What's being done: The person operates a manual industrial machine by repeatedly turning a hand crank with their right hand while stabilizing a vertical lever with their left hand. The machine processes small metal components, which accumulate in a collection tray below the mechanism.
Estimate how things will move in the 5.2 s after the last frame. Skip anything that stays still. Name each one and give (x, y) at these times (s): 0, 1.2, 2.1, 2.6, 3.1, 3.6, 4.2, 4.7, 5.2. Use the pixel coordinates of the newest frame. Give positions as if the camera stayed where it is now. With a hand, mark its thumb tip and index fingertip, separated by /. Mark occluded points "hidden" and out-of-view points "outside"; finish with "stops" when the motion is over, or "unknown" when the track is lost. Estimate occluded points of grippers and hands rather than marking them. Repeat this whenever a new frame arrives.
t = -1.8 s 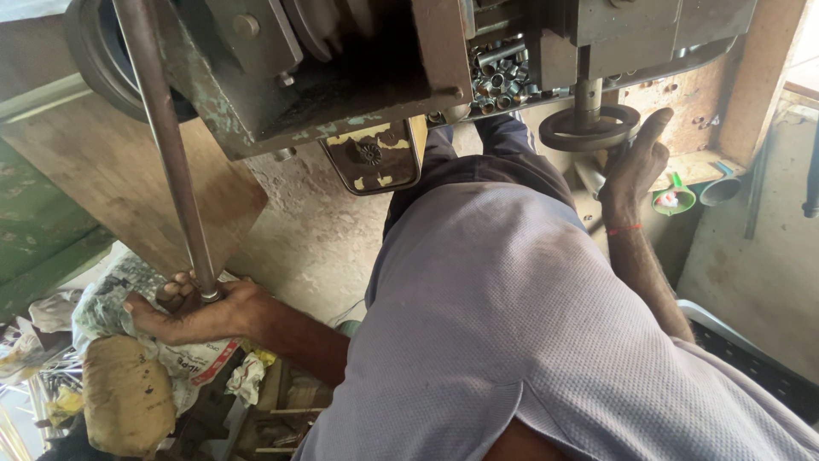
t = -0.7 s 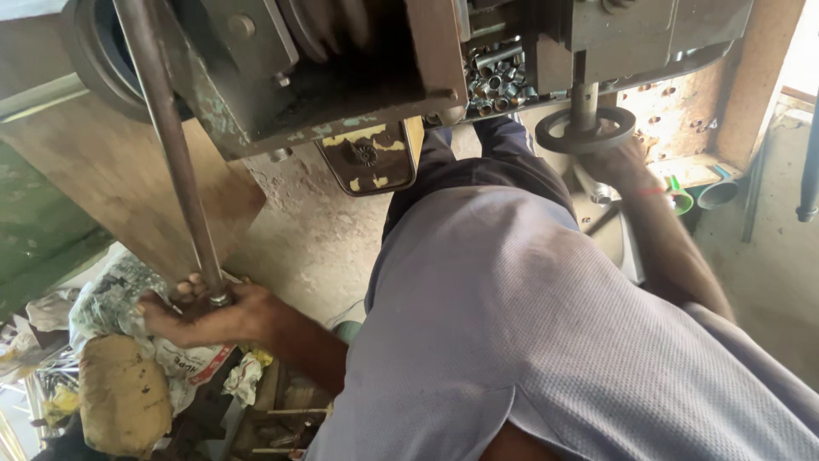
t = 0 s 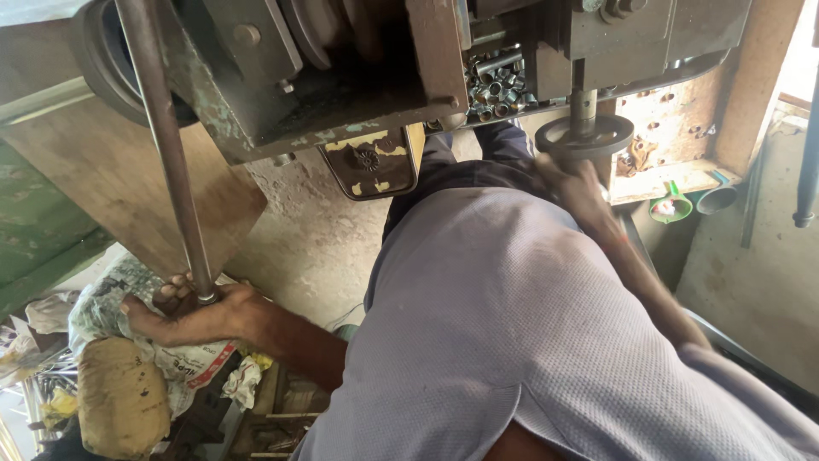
right hand: (551, 157)/(545, 163) (554, 152)/(556, 161) (533, 154)/(542, 150) (567, 155)/(553, 176) (670, 125)/(620, 160) (617, 139)/(589, 155) (541, 162)/(545, 161) (587, 162)/(585, 142) (614, 133)/(605, 130)

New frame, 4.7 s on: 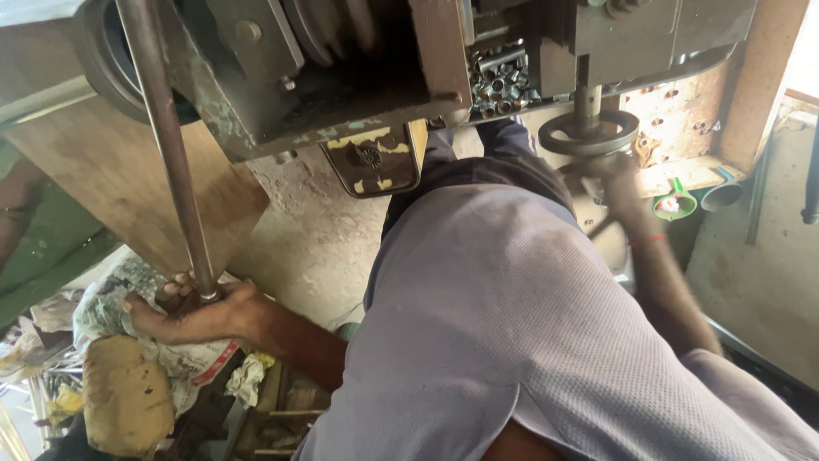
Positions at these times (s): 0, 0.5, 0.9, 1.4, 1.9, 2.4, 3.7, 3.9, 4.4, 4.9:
left hand: (126, 307)/(125, 290) (129, 307)/(134, 290) (131, 306)/(138, 292) (131, 307)/(142, 296) (129, 307)/(129, 291) (128, 310)/(125, 289) (133, 307)/(138, 293) (130, 306)/(140, 296) (139, 317)/(134, 291) (132, 307)/(132, 292)
right hand: (587, 160)/(586, 140) (614, 131)/(605, 129) (677, 126)/(619, 160) (635, 133)/(597, 142) (583, 172)/(571, 174) (539, 161)/(550, 144) (653, 128)/(609, 151) (539, 148)/(543, 149) (541, 150)/(547, 139) (605, 153)/(599, 137)

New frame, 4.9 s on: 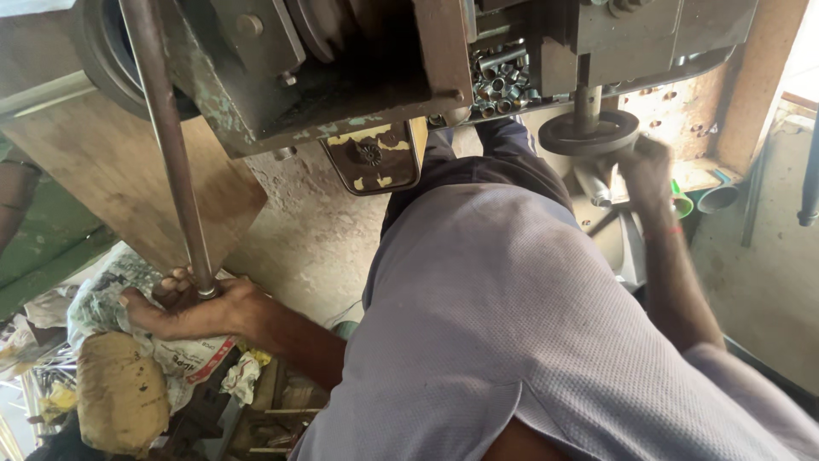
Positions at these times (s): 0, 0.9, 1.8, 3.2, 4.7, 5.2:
right hand: (605, 153)/(599, 138) (677, 124)/(630, 157) (594, 167)/(583, 172) (672, 121)/(619, 154) (543, 156)/(546, 146) (575, 155)/(564, 159)

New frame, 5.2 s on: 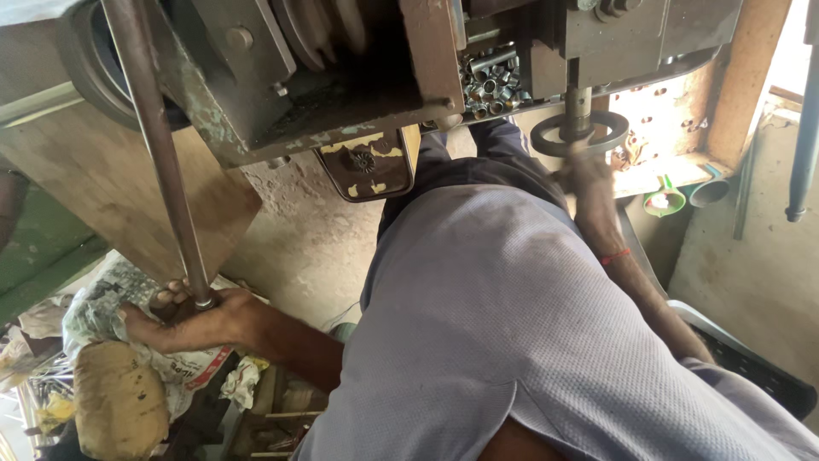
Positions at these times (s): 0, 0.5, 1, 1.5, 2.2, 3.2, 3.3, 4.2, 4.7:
left hand: (126, 320)/(127, 302) (123, 319)/(125, 303) (130, 321)/(121, 301) (127, 322)/(119, 301) (122, 317)/(128, 305) (124, 321)/(123, 304) (126, 321)/(123, 304) (142, 323)/(138, 298) (120, 315)/(122, 301)
right hand: (568, 156)/(556, 160) (660, 124)/(609, 156) (621, 134)/(585, 152) (568, 172)/(557, 176) (594, 148)/(586, 135) (669, 122)/(625, 160) (665, 120)/(617, 160) (563, 140)/(560, 134) (594, 143)/(588, 127)

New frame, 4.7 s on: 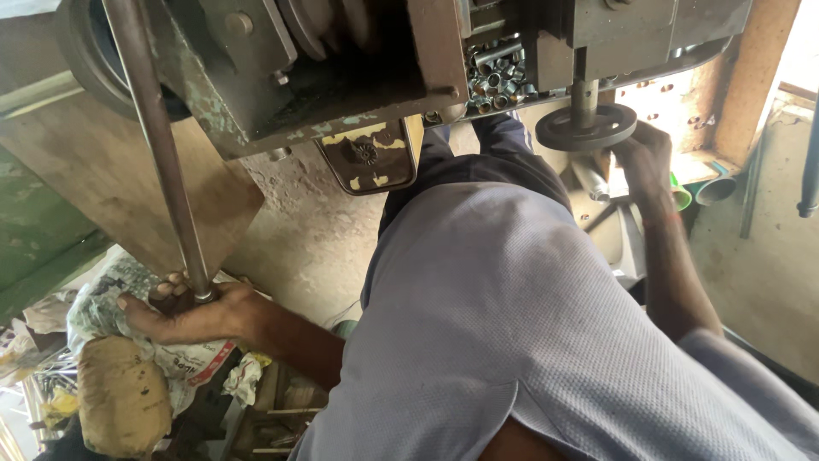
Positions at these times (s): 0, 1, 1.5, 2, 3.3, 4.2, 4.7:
left hand: (122, 310)/(124, 297) (129, 310)/(139, 294) (125, 310)/(127, 296) (144, 315)/(139, 291) (131, 314)/(126, 295) (126, 314)/(118, 294) (124, 313)/(118, 294)
right hand: (599, 141)/(593, 125) (673, 119)/(624, 156) (574, 128)/(571, 136) (574, 138)/(572, 129) (671, 122)/(629, 162) (606, 160)/(588, 165) (537, 150)/(543, 142)

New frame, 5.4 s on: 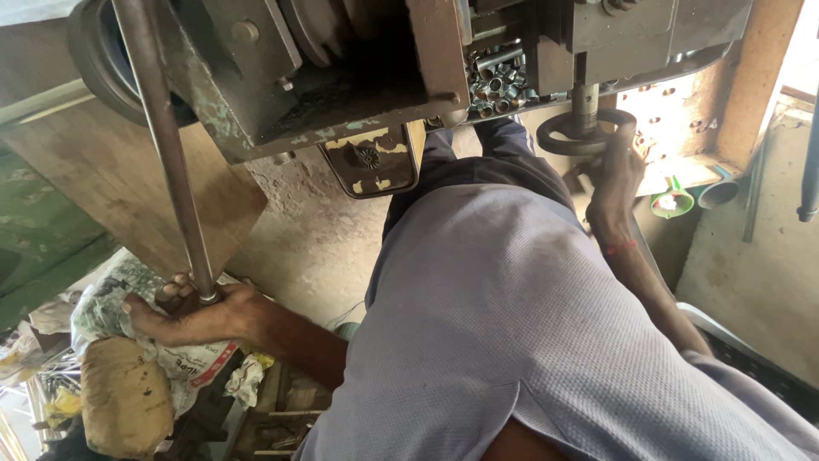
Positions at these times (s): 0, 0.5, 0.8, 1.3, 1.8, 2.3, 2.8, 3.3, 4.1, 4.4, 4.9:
right hand: (623, 128)/(583, 134) (673, 121)/(622, 156) (651, 125)/(609, 153) (604, 157)/(592, 157) (557, 156)/(555, 135) (537, 153)/(540, 153) (668, 123)/(614, 149) (648, 122)/(602, 151) (563, 134)/(563, 131) (545, 165)/(542, 155) (574, 147)/(568, 152)

